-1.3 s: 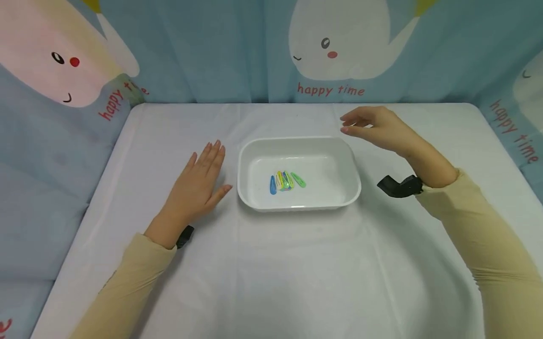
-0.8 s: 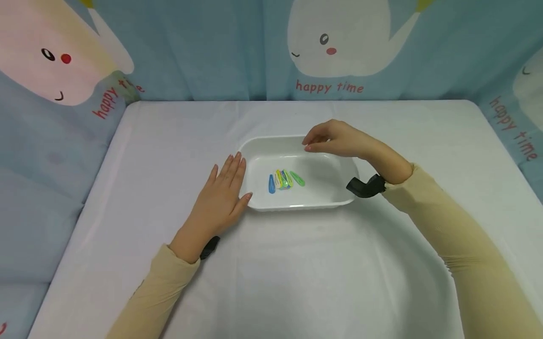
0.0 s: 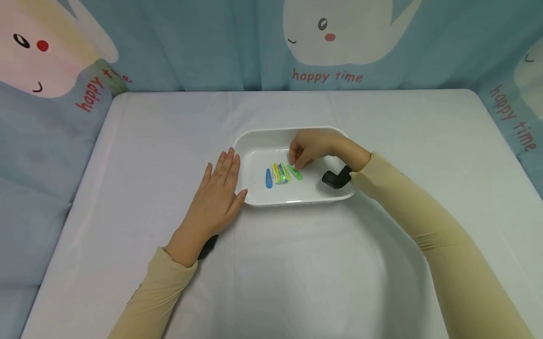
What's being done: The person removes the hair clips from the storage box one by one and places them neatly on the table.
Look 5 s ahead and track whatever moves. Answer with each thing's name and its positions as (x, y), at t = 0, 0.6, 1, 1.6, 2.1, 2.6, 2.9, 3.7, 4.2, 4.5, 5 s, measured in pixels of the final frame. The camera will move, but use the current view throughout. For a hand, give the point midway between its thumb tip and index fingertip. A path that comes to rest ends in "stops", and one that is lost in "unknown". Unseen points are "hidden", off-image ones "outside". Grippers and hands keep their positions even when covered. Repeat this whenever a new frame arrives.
green hair clip: (296, 173) (295, 173) (296, 172) (297, 171) (294, 164) (296, 155) (302, 150) (316, 140) (327, 133) (335, 130) (346, 126)
right hand: (290, 167) (291, 170) (291, 171) (291, 171) (289, 163) (291, 154) (297, 148) (314, 137) (325, 131) (333, 128) (343, 123)

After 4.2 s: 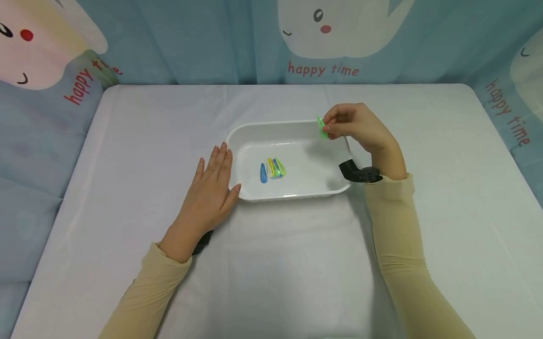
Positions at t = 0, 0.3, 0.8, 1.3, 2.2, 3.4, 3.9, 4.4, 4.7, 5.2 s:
green hair clip: (322, 128) (330, 125) (341, 121) (351, 121) (351, 131) (353, 138) stops
right hand: (320, 126) (329, 123) (338, 118) (348, 119) (349, 128) (349, 136) (354, 136) (357, 133) (356, 130) (353, 126)

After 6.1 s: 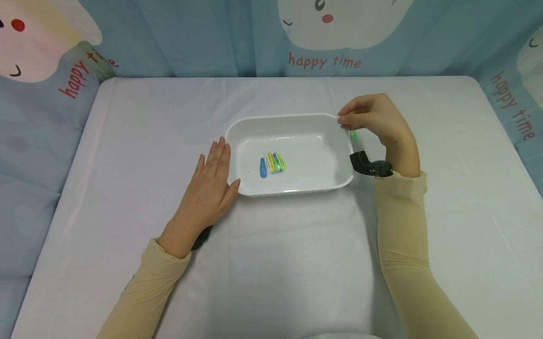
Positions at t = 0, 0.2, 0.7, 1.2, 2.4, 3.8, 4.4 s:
right hand: (335, 116) (328, 119) (312, 128) (290, 138) (274, 153) (275, 158) (276, 157)

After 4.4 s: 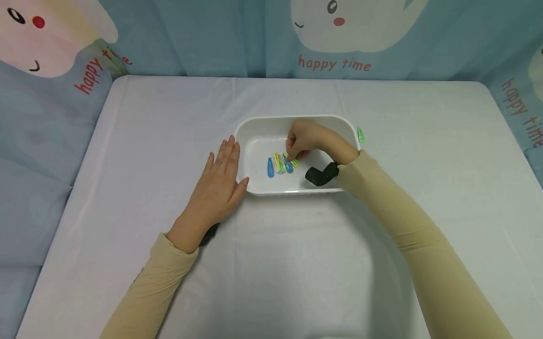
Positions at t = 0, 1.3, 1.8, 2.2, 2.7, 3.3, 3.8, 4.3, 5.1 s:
yellow-green hair clip: (292, 161) (294, 157) (292, 152) (292, 147) (293, 141) (308, 136) (316, 135) (328, 128) (349, 121)
right hand: (285, 158) (288, 154) (285, 149) (286, 144) (287, 138) (303, 133) (313, 132) (325, 125) (346, 117)

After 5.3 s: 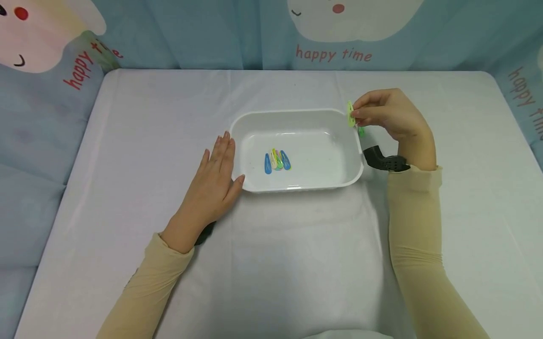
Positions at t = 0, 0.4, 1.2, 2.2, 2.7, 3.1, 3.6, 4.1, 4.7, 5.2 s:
yellow-green hair clip: (351, 115) (354, 115) (366, 115) (370, 123) (368, 128) stops
right hand: (349, 110) (353, 110) (365, 111) (368, 120) (367, 123) (367, 124) (367, 125) (367, 125) (370, 123) (371, 119)

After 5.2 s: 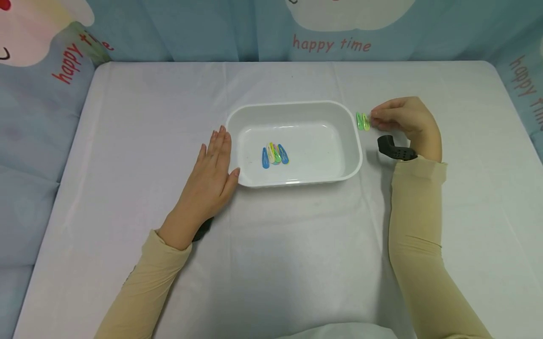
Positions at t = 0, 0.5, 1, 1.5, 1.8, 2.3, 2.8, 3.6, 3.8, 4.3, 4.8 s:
right hand: (369, 112) (367, 104) (362, 101) (345, 106) (337, 110) (314, 119) (284, 130) (270, 147) (271, 150) stops

